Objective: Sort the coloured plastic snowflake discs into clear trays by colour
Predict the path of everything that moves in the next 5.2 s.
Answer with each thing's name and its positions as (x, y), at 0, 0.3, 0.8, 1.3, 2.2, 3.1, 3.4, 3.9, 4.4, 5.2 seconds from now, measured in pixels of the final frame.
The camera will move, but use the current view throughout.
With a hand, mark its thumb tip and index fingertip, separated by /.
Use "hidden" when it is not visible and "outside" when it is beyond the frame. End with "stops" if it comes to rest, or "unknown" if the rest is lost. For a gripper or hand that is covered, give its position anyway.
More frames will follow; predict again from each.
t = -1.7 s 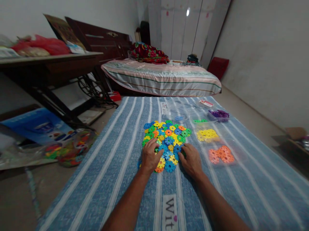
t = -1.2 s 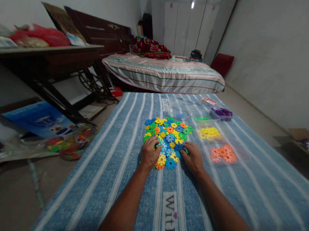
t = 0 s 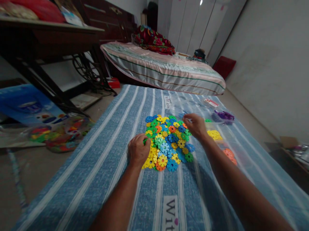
blue snowflake disc: hidden hidden hidden hidden (172, 140) (187, 107) hidden hidden hidden hidden
blue snowflake disc: hidden hidden hidden hidden hidden hidden hidden hidden (170, 143) (179, 110)
right hand: (184, 118)/(183, 118) (173, 140)/(172, 137) (177, 133)/(177, 134) (176, 131)/(175, 131) (173, 141)/(175, 141) (190, 109)/(188, 116) (178, 136)/(177, 139) (171, 150)/(170, 147) (171, 145)/(171, 147) (176, 125)/(175, 127)

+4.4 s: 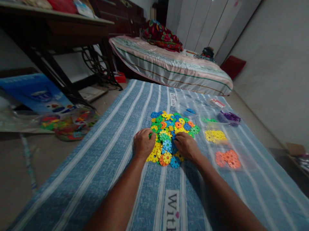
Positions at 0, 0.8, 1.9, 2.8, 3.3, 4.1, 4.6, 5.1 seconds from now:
blue snowflake disc: (174, 139) (185, 107) hidden hidden hidden hidden hidden hidden
right hand: (175, 141)/(174, 143) (181, 122)/(180, 124) (181, 125)/(182, 131) (164, 135)/(164, 134) (170, 141)/(170, 141) (181, 142)/(179, 144) stops

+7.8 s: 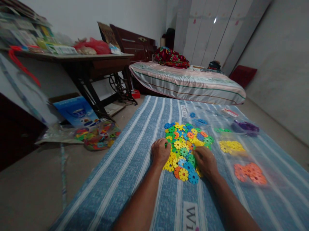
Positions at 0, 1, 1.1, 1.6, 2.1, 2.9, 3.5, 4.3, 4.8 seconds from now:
right hand: (194, 152)/(193, 153) (195, 151)/(193, 153) (195, 151)/(193, 153) (191, 153)/(192, 151) (194, 152)/(192, 152) (181, 165)/(183, 160) (184, 160)/(183, 156) (183, 161)/(184, 156) (186, 158)/(185, 158)

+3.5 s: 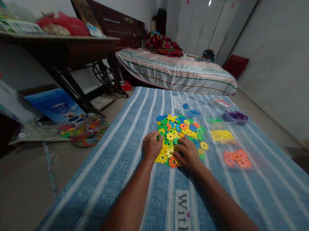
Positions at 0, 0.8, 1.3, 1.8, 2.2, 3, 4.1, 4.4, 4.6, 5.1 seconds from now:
yellow snowflake disc: (178, 162) (178, 162) (178, 162) (178, 162) (178, 162) (178, 162) (178, 165) (178, 162) (181, 161) (216, 130)
yellow snowflake disc: hidden hidden (175, 150) (209, 128) hidden hidden hidden hidden hidden hidden
right hand: (175, 152)/(174, 149) (175, 153)/(176, 148) (178, 150)/(177, 150) (212, 130)/(210, 130) (196, 155)/(194, 153) (199, 156)/(195, 156) (176, 171)/(176, 161) (180, 165)/(176, 163) (182, 161)/(178, 162) (216, 129)/(214, 131)

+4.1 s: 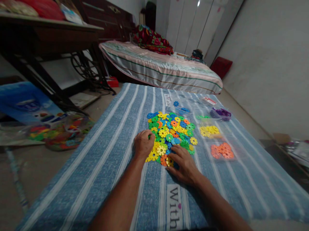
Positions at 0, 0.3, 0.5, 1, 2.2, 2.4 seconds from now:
yellow snowflake disc: (169, 162) (169, 159) (172, 157) (204, 127) hidden hidden
yellow snowflake disc: (194, 141) (194, 141) (194, 141) (194, 141) (217, 125) hidden
right hand: (167, 168)/(167, 158) (171, 162)/(168, 160) (173, 158)/(169, 159) (204, 126)/(202, 127) (212, 127)/(209, 124) (201, 136)/(199, 135)

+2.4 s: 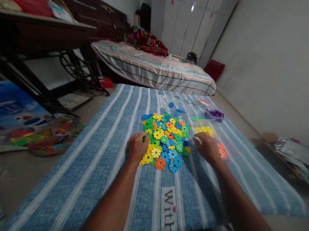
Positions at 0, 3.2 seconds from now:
right hand: (196, 137)/(194, 136) (175, 162)/(177, 160)

